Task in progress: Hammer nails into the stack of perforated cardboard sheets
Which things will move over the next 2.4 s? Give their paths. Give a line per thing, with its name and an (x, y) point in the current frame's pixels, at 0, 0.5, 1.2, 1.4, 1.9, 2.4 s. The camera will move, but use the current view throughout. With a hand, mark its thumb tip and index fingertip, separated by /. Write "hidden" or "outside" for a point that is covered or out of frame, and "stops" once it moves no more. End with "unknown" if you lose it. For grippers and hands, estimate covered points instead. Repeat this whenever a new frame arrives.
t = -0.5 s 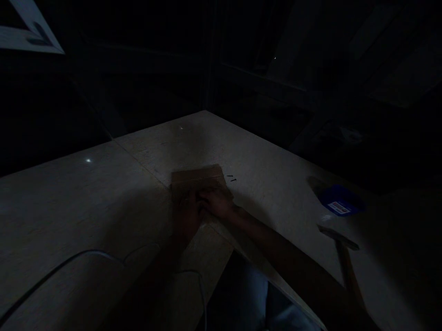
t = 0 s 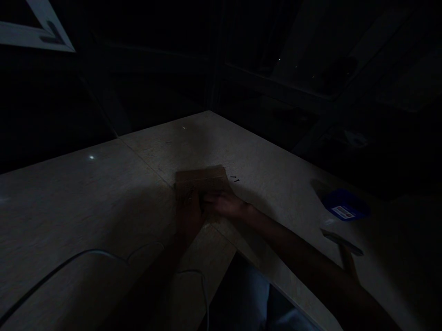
small dark nail: hidden hidden hidden hidden (205, 189) (232, 181)

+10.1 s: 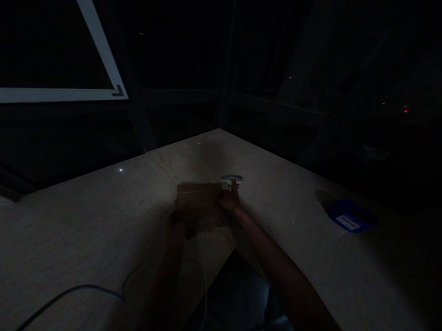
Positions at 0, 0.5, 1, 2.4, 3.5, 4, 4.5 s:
stack of cardboard sheets: (203, 205) (196, 209) (245, 202) (322, 249) stops
wooden-handled hammer: (235, 189) (235, 189) (235, 189) (235, 189) (235, 189) (235, 197) (269, 219)
left hand: (187, 211)/(187, 211) (175, 216)/(174, 217) (222, 212)/(216, 204) (298, 246)/(296, 228) (263, 218)/(258, 205) (245, 206)/(241, 206) unknown
right hand: (217, 201)/(217, 202) (213, 202)/(214, 199) (271, 208)/(269, 201) (377, 279)/(380, 265) (376, 298)/(363, 285) (380, 303)/(369, 294) (313, 246)/(303, 236)

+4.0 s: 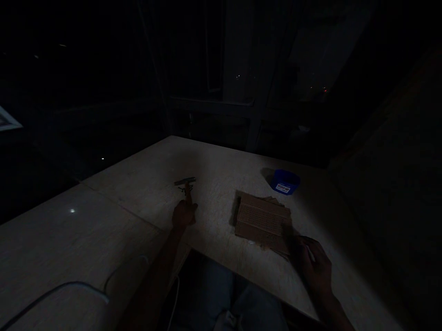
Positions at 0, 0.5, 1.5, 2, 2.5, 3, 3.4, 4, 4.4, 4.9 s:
wooden-handled hammer: (189, 200) (220, 210) (318, 243) (313, 245) (321, 251) (319, 249) (317, 249) (311, 247) (309, 251) (311, 252)
small dark nail: hidden hidden hidden hidden (169, 191) (217, 185) hidden hidden hidden hidden
right hand: (300, 245)/(295, 242) (237, 222)/(235, 215) (310, 230)/(307, 231) (307, 234)/(299, 229) (313, 241)/(307, 233) (314, 241)/(304, 231) (313, 240)/(304, 230) (306, 238)/(300, 229) (301, 241)/(301, 235) (303, 243)/(300, 235)

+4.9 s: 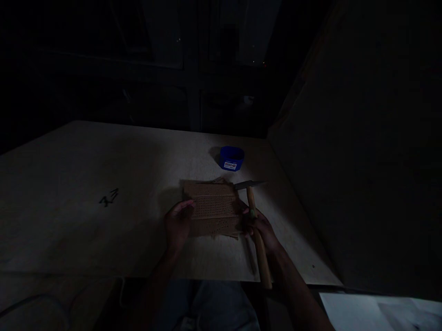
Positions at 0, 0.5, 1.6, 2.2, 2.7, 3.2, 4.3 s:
stack of cardboard sheets: (213, 209) (211, 209) (213, 199) (207, 206) (204, 205) stops
wooden-handled hammer: (256, 226) (258, 226) (263, 222) (252, 224) (254, 228) (250, 227) (248, 230)
left hand: (194, 204)/(193, 202) (192, 202)/(189, 200) (192, 190)/(188, 188) (189, 202)/(191, 200) (219, 208)/(219, 208) (216, 204)/(219, 207) (218, 207)/(221, 205)
right hand: (248, 222)/(246, 214) (249, 222)/(244, 212) (257, 220)/(252, 208) (245, 223)/(238, 212) (247, 226)/(243, 216) (242, 226)/(239, 220) (239, 229)/(239, 223)

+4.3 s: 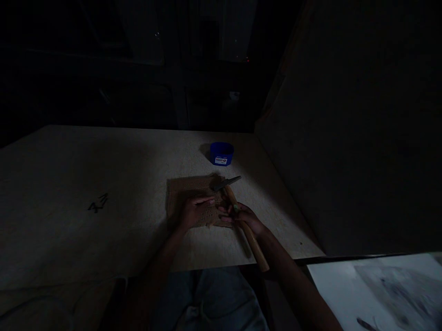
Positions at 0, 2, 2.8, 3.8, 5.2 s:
wooden-handled hammer: (241, 218) (236, 231) (241, 221) (243, 205) (245, 209)
left hand: (212, 201)/(214, 199) (214, 206)/(214, 194) (214, 205)/(214, 192) (172, 196)/(170, 186) (93, 214)/(99, 214)
right hand: (233, 218)/(232, 213) (228, 228)/(222, 218) (234, 217)/(229, 211) (237, 199)/(232, 193) (237, 201)/(234, 197)

